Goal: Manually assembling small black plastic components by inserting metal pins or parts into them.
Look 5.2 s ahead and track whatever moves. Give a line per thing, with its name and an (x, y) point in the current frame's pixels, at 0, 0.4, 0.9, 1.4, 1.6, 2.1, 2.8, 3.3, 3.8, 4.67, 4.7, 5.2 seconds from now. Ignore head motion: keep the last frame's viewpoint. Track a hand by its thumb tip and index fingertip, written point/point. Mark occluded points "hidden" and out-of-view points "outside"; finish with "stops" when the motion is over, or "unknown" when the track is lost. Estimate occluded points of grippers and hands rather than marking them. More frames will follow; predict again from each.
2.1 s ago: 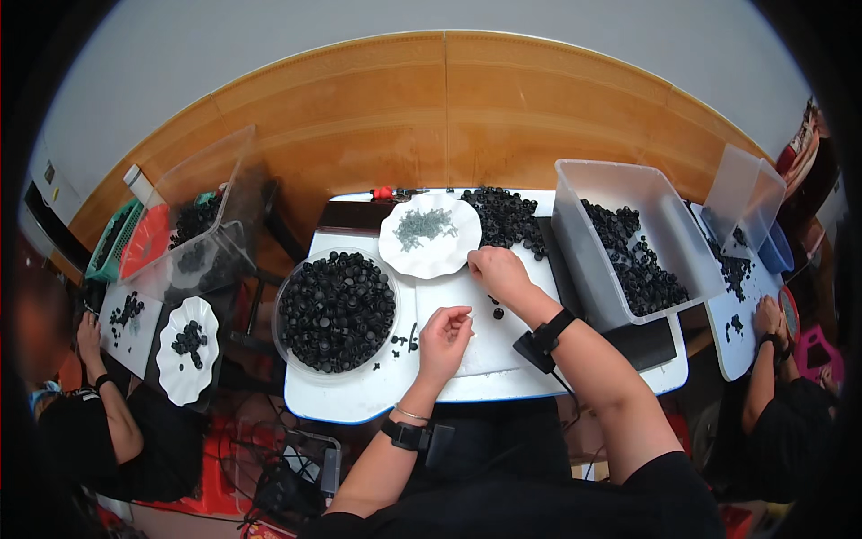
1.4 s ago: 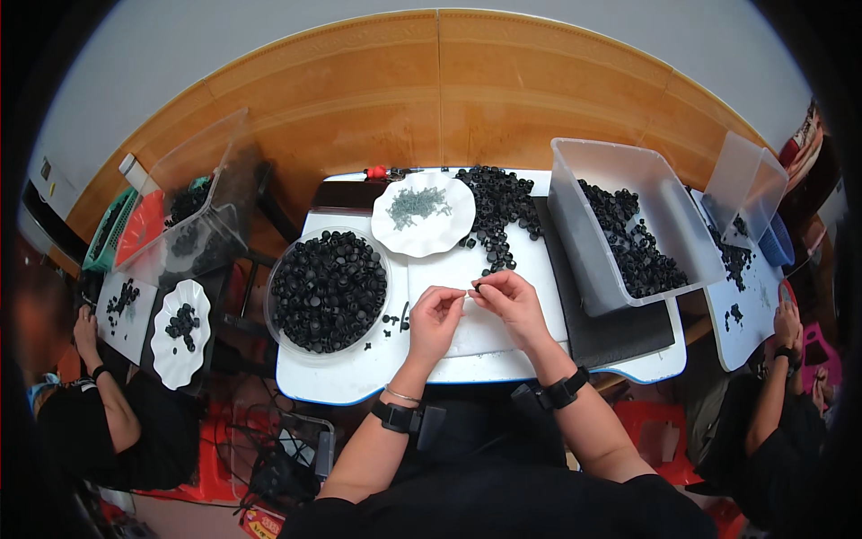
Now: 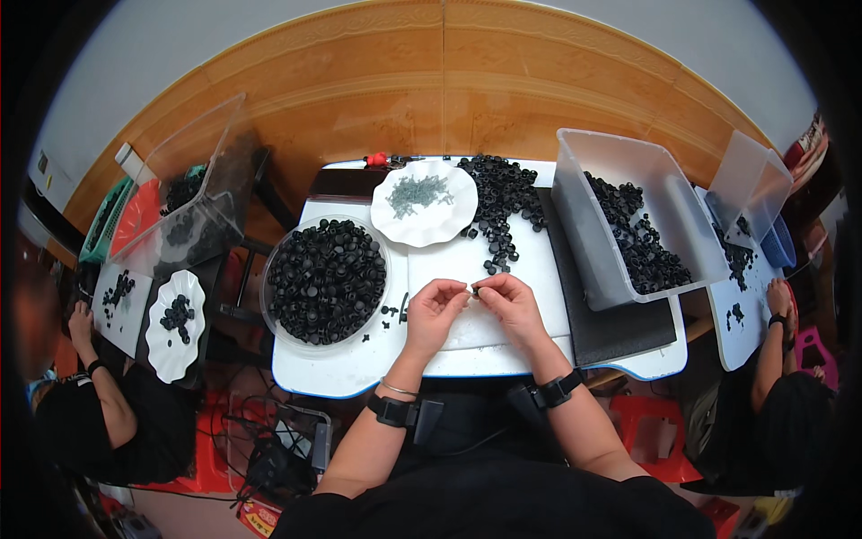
black plastic cap: (475, 290) (474, 292) (467, 289) (472, 271) (490, 264) (500, 279) (500, 279) (500, 279) (500, 279) (475, 298) (478, 300) (497, 285)
left hand: (466, 297)/(463, 286) (466, 296)/(464, 286) (475, 302)/(473, 287) (472, 287)/(471, 278) (468, 279)/(468, 273) (466, 270)/(464, 265) (471, 269)/(469, 268) (469, 266)/(467, 265) (462, 272)/(460, 267) (470, 304)/(476, 289) (471, 306)/(478, 291) (486, 288)/(492, 276)
right hand: (482, 291)/(478, 286) (480, 293)/(477, 288) (477, 290)/(479, 279) (479, 277)/(477, 272) (486, 283)/(496, 260) (395, 517)/(332, 514) (422, 535)/(365, 466) outside/(335, 491) (360, 526)/(321, 499) (482, 292)/(476, 284) (484, 292)/(478, 284) (509, 281)/(503, 275)

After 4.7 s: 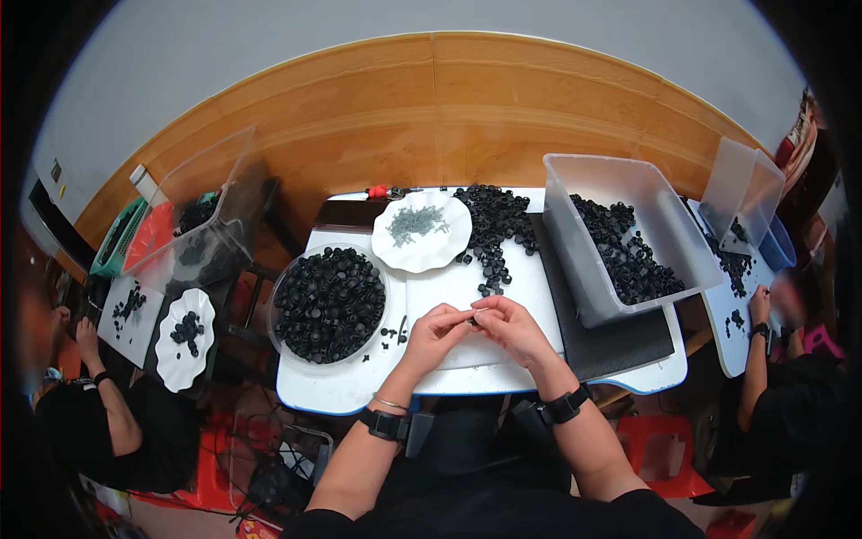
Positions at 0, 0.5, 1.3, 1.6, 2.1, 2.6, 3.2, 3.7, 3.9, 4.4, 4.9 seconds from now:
black plastic cap: (474, 321) (492, 306) (467, 291) (460, 298) (452, 298) (457, 303) (469, 309) (467, 307) (470, 300) (488, 282) hidden
left hand: (467, 326)/(473, 311) (481, 308)/(487, 297) (469, 290)/(471, 278) (457, 298)/(461, 290) (445, 297)/(454, 290) (456, 306)/(459, 296) (472, 315)/(475, 301) (469, 313)/(472, 299) (469, 310)/(470, 292) (490, 289)/(492, 274) (468, 304)/(466, 292)
right hand: (479, 313)/(473, 306) (503, 301)/(497, 296) (511, 296)/(512, 287) (512, 297)/(513, 288) (508, 298)/(506, 293) unknown

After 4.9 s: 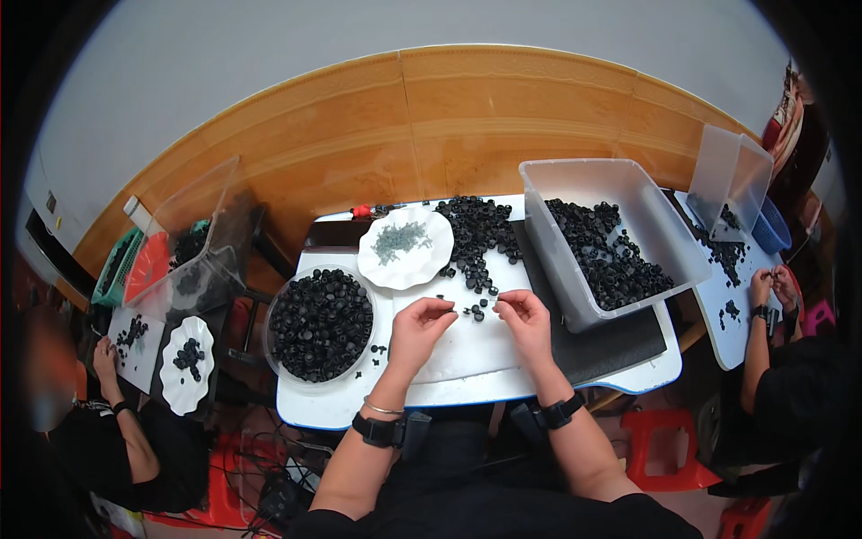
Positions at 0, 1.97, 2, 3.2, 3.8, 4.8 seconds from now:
small black plastic insert: (498, 300) (461, 362) (461, 362) (455, 379) (446, 382) (444, 383)
black plastic cap: (454, 311) (454, 361) (454, 361) (454, 379) (444, 382) (444, 383)
left hand: (453, 317)/(451, 306) (445, 362)/(452, 347) (446, 363)/(452, 347) (446, 374)/(454, 333) (439, 377)/(447, 333) (436, 383)/(444, 343)
right hand: (500, 303)/(502, 298) (465, 373)/(471, 358) (465, 373)/(471, 359) (450, 390)/(453, 373) (440, 392)/(444, 374) (439, 394)/(438, 377)

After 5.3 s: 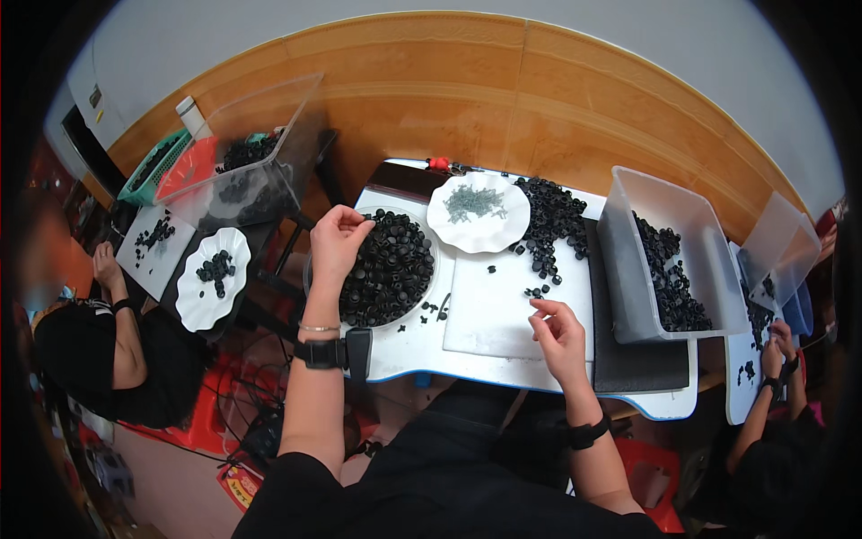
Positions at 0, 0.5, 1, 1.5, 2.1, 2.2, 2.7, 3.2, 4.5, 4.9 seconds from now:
small black plastic insert: (492, 268) (494, 269) (513, 293) (527, 311) (501, 281) (503, 282) (502, 282) (496, 274) (501, 285) (500, 287)
small metal pin: hidden hidden hidden hidden hidden hidden hidden (505, 249) (503, 290) (501, 292)
left hand: (369, 224)/(362, 222) (491, 275)/(493, 268) (514, 301)/(518, 285) (524, 318)/(534, 301) (498, 280)/(500, 274) (499, 283)/(502, 277) (500, 282)/(502, 277) (490, 274)/(495, 267) (495, 284)/(501, 276) (495, 286)/(502, 281)
right hand: (530, 322)/(533, 304) (536, 319)/(536, 311) (533, 318)/(535, 306) (533, 318)/(531, 307) (515, 222)/(512, 215) (514, 211)/(508, 206) (503, 223)/(500, 220) (510, 256)/(508, 250) (510, 292)/(514, 289) (504, 295)/(510, 292)

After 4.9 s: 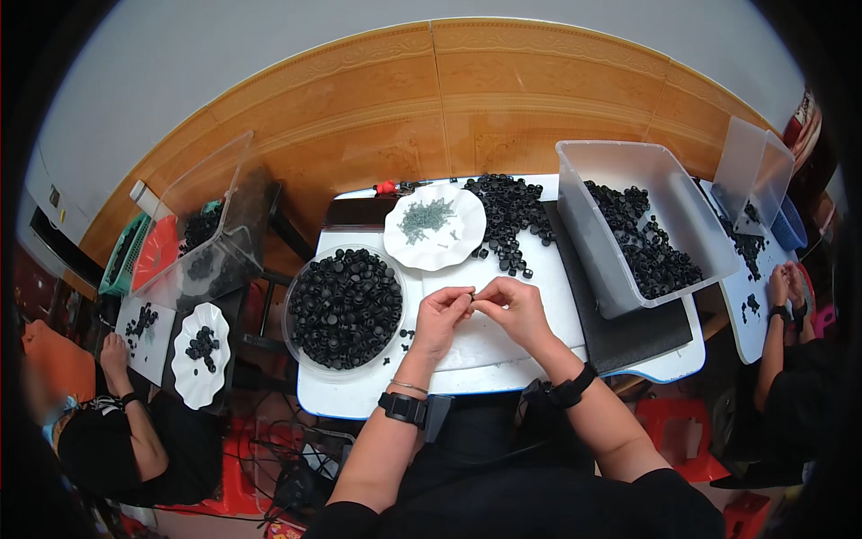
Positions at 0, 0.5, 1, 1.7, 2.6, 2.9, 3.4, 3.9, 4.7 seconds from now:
small black plastic insert: (471, 296) (489, 312) (537, 298) (535, 298) (537, 298) (531, 314) (506, 333) stops
black plastic cap: hidden hidden (511, 300) (510, 297) (511, 309) (502, 322) (500, 334) stops
left hand: (466, 297)/(472, 289) (482, 309)/(475, 285) (501, 307)/(497, 285) (513, 306)/(513, 287) (513, 320)/(515, 308) (504, 330)/(505, 311) (501, 342)/(504, 325) (498, 344)/(504, 326) (493, 334)/(503, 321)
right hand: (476, 305)/(482, 300) (486, 324)/(482, 304) (530, 307)/(530, 291) (536, 305)/(531, 294) (540, 303)/(540, 295) (532, 319)/(533, 307) (512, 339)/(513, 325) stops

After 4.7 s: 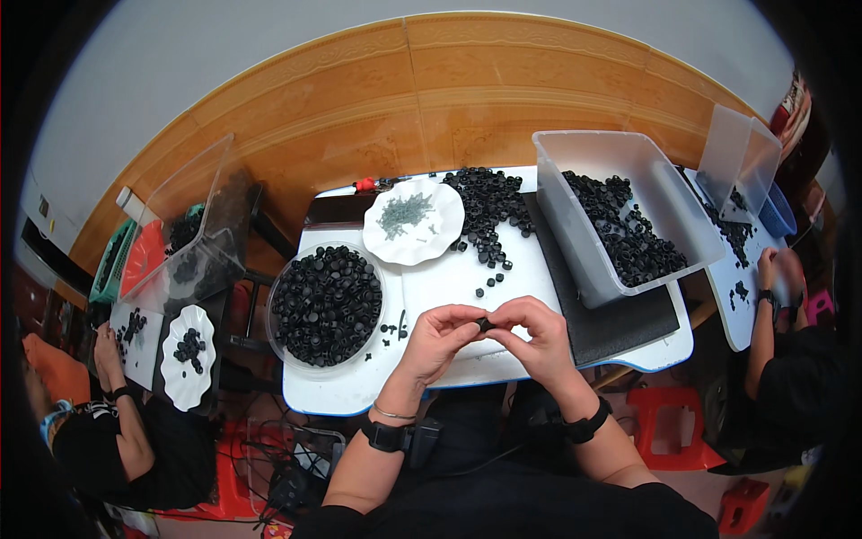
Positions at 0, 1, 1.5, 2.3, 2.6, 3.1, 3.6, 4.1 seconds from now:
small black plastic insert: (486, 325) (476, 328) (475, 338) (466, 345) (469, 343) (451, 343) (317, 263) hidden
black plastic cap: (483, 325) (474, 328) (474, 338) (466, 345) (469, 343) (450, 343) (317, 263) hidden
left hand: (473, 326)/(482, 312) (467, 332)/(472, 316) (464, 335)/(469, 299) (459, 343)/(470, 298) (462, 344)/(472, 299) (443, 346)/(447, 305) (321, 264)/(314, 259) (420, 239)/(423, 241)
right hand: (493, 331)/(495, 322) (485, 338)/(487, 329) (476, 351)/(476, 325) (465, 359)/(468, 343) (465, 353)/(469, 339) (448, 357)/(446, 331) (507, 301)/(503, 295) (509, 299)/(506, 294)

